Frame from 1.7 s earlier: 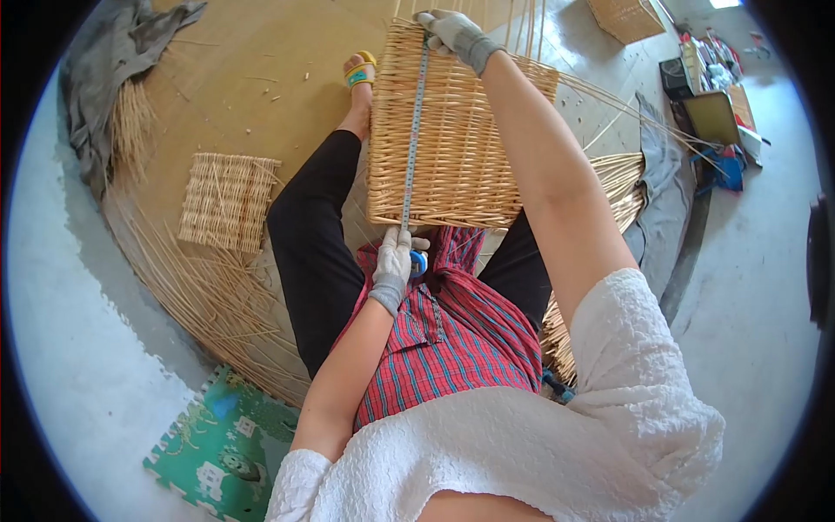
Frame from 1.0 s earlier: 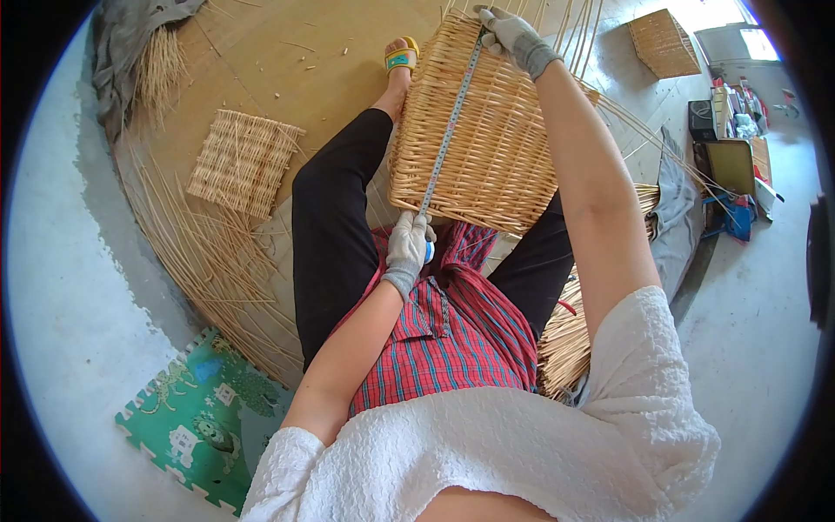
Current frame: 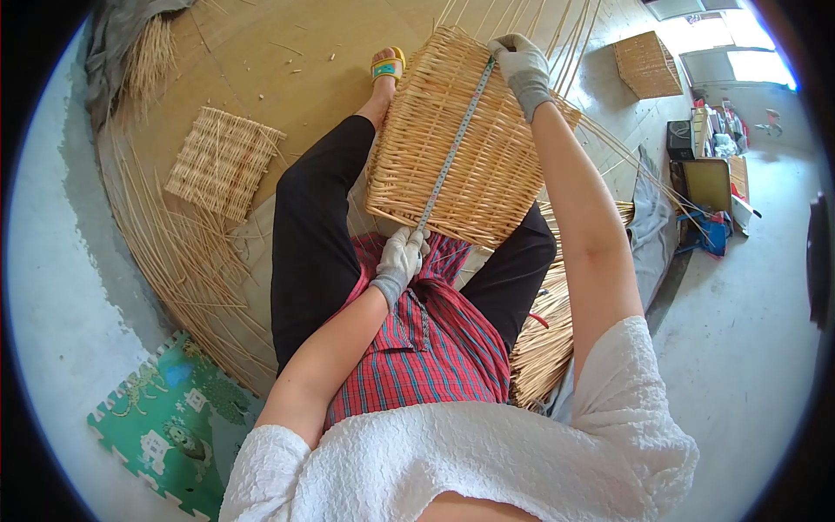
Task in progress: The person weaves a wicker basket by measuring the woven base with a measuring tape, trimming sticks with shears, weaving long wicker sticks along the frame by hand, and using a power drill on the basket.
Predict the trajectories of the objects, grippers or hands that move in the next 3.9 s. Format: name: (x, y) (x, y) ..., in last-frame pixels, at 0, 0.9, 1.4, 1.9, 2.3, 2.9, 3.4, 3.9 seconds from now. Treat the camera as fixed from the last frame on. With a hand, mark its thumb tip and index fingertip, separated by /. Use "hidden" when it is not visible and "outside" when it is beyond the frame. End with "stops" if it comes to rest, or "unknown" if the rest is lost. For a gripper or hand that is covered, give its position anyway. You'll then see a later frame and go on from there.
blue tape measure: (420, 241) (428, 242) (438, 252) (439, 251) (448, 251) (460, 254) (456, 260) (447, 274)
left hand: (421, 232)/(427, 236) (428, 233)/(435, 237) (440, 238)/(446, 242) (440, 238)/(447, 240) (451, 240)/(456, 245) (462, 245)/(468, 250) stops
right hand: (490, 41)/(495, 42) (495, 46)/(503, 42) (517, 57)/(521, 58) (516, 57)/(524, 54) (519, 60)/(528, 58) (536, 70)/(542, 73) (530, 73)/(531, 68) (533, 158)/(533, 145)

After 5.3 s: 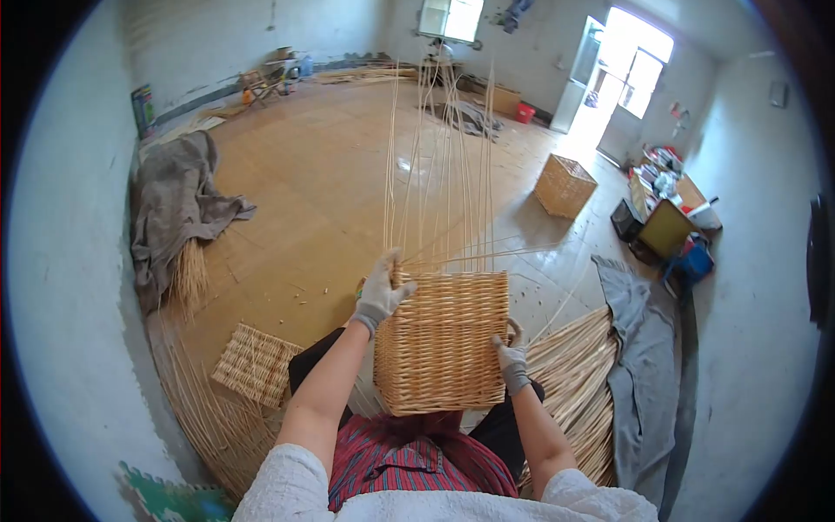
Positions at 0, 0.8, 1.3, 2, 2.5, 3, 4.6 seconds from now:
square wicker basket with long upright stakes: (441, 339) (425, 370) (427, 371) (425, 359) (425, 362) (428, 353) (424, 363)
left hand: (414, 288)/(398, 255) (366, 392)/(353, 370) (375, 388)/(360, 375) (449, 387)/(455, 369) (348, 383)/(351, 380) (349, 348)/(362, 342) (377, 359)/(371, 345)
right hand: (496, 334)/(509, 319) (482, 328)/(477, 330) (481, 355)/(488, 350) (494, 357)/(495, 350) (346, 421)/(345, 406) (348, 389)/(344, 378) (438, 319)/(456, 289)

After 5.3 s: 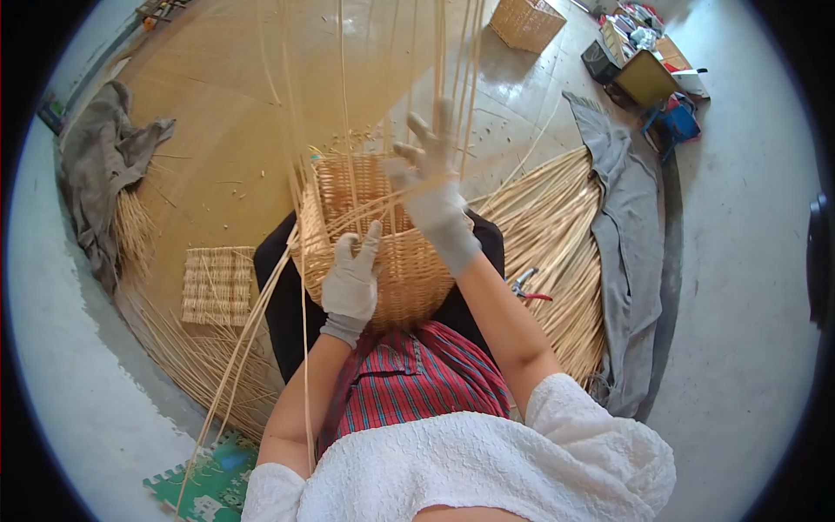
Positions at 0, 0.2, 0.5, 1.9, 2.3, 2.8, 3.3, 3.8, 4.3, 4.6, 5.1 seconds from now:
square wicker basket with long upright stakes: (378, 241) (386, 234) (393, 225) (392, 220) (380, 228) (377, 234) (373, 242) (376, 240) (405, 221) (416, 213) (423, 200)
left hand: (372, 269)/(375, 225) (374, 264)/(385, 232) (446, 245)/(455, 201) (453, 248)/(461, 225) (447, 248)/(458, 221) (421, 289)/(429, 262) (347, 282)/(349, 243) (379, 269)/(385, 229) (440, 251)/(455, 222) (452, 241)/(458, 222) (459, 233)/(458, 226)
right hand: (397, 158)/(417, 117) (494, 252)/(496, 235) (501, 245)/(490, 235) (467, 202)/(459, 209) (452, 192)/(445, 179) (486, 196)/(487, 179) (415, 218)/(411, 213) (459, 214)/(456, 200) (499, 231)/(492, 228) (473, 234)/(472, 227) (463, 231)/(457, 227)

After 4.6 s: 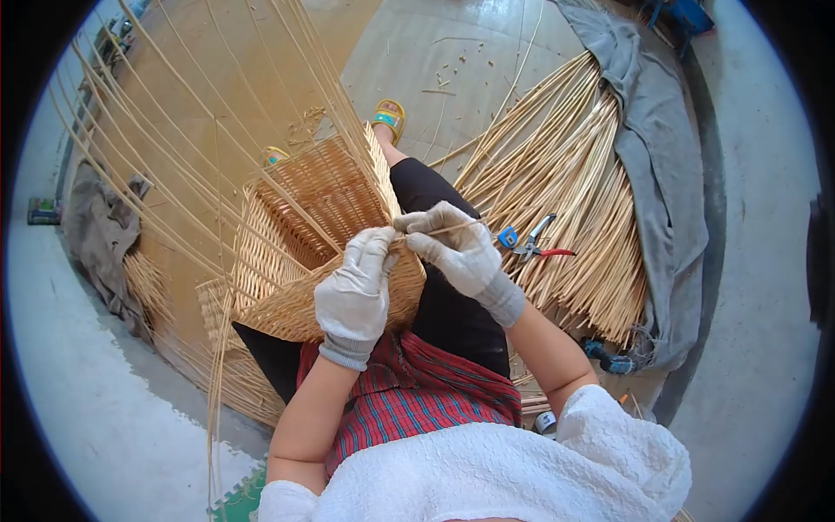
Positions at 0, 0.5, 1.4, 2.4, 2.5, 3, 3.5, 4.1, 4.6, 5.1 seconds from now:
square wicker basket with long upright stakes: (326, 241) (332, 220) (310, 234) (284, 287) (279, 296) (296, 279) (306, 272) (318, 268) (307, 277) (328, 254)
left hand: (387, 258)/(386, 233) (392, 247)/(391, 236) (383, 268)/(398, 230) (234, 332)/(231, 326) (241, 340)/(238, 330) (267, 313)/(238, 288) (262, 293)/(250, 285) (263, 286)/(253, 280) (322, 300)/(286, 268) (312, 283)/(298, 258)
right hand: (412, 243)/(411, 230) (402, 238)/(403, 226) (391, 188)/(386, 162) (317, 333)/(309, 325) (278, 376)/(263, 369) (316, 281)/(317, 280) (188, 245)/(151, 219) (199, 245)/(208, 177) (263, 223)/(257, 185) outside

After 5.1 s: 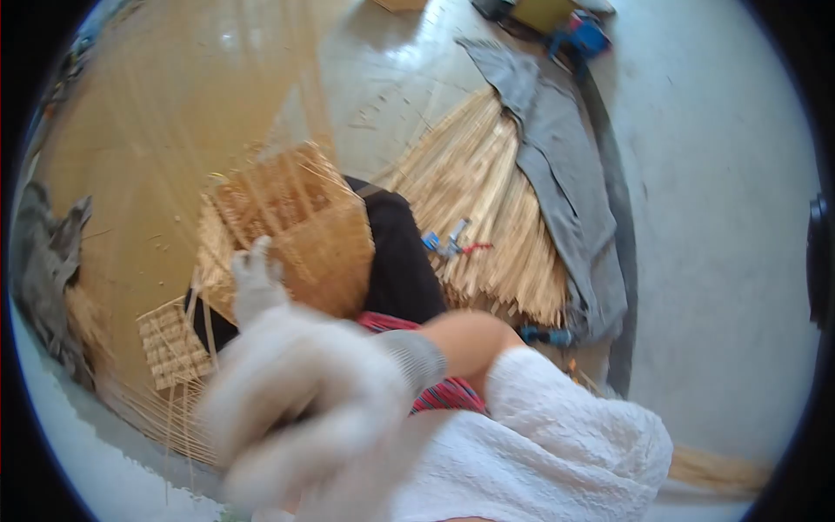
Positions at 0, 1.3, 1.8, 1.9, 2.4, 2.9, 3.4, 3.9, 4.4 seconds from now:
square wicker basket with long upright stakes: (290, 238) (262, 250) (254, 250) (257, 251) (251, 254) (247, 256) (236, 258) (223, 259) (232, 260)
left hand: (274, 266)/(264, 241) (216, 299)/(202, 289) (271, 290)/(239, 254) (269, 285)/(238, 249) (295, 261)/(289, 217) (224, 305)/(209, 307) (207, 292)/(200, 290) (221, 292)/(198, 286) (218, 273)/(208, 283)
right hand: (264, 509)/(250, 481) (257, 246)/(248, 247) (241, 209)/(239, 182) (212, 186)/(189, 148) (278, 179)/(272, 133) (270, 355)/(248, 353) (202, 368)/(183, 352) (260, 311)/(251, 300) (240, 220)/(237, 184)

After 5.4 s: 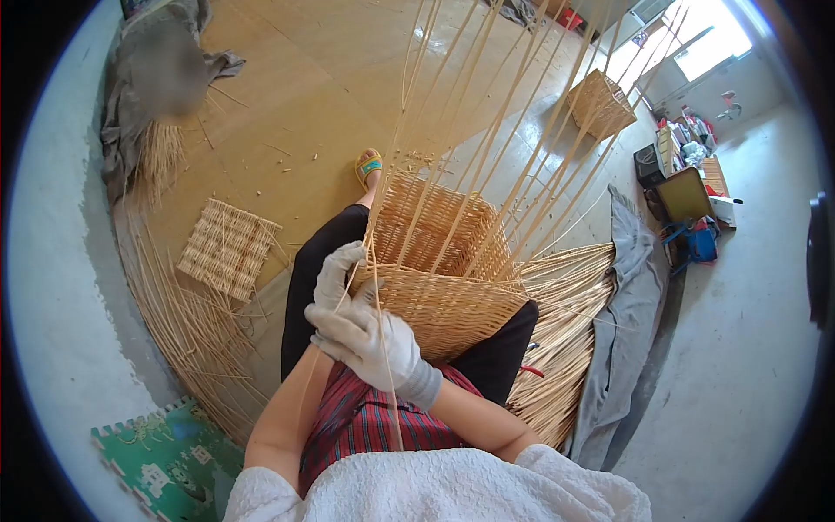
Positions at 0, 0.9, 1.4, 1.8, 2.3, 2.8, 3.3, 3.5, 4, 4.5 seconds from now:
square wicker basket with long upright stakes: (438, 270) (431, 272) (420, 242) (447, 240) (432, 237) (440, 229) (440, 229) (440, 229) (440, 229) (429, 240)
blue tape measure: hidden hidden (503, 342) (503, 342) (493, 342) (540, 319) (443, 354) (424, 350) (407, 315) (404, 337)
red-handled pruning shears: (530, 365) (530, 365) (530, 365) (530, 365) (530, 365) (530, 365) (530, 365) (530, 365) (547, 365) (569, 364)
left hand: (375, 277)/(356, 254) (405, 270)/(368, 258) (399, 174)/(386, 148) (468, 189)/(481, 161) (454, 183)/(468, 161) (525, 350)/(552, 308) (449, 354)/(443, 350) (441, 349)/(438, 351) (413, 272)/(419, 285) (399, 303)/(410, 310)
right hand: (345, 334)/(334, 316) (469, 284)/(469, 258) (530, 350)/(528, 345) (501, 355)/(503, 353) (490, 345)/(502, 337) (544, 323)/(553, 308) (521, 324)/(512, 330) (525, 330)/(530, 329) (514, 352)/(519, 357) (557, 369)/(560, 362)

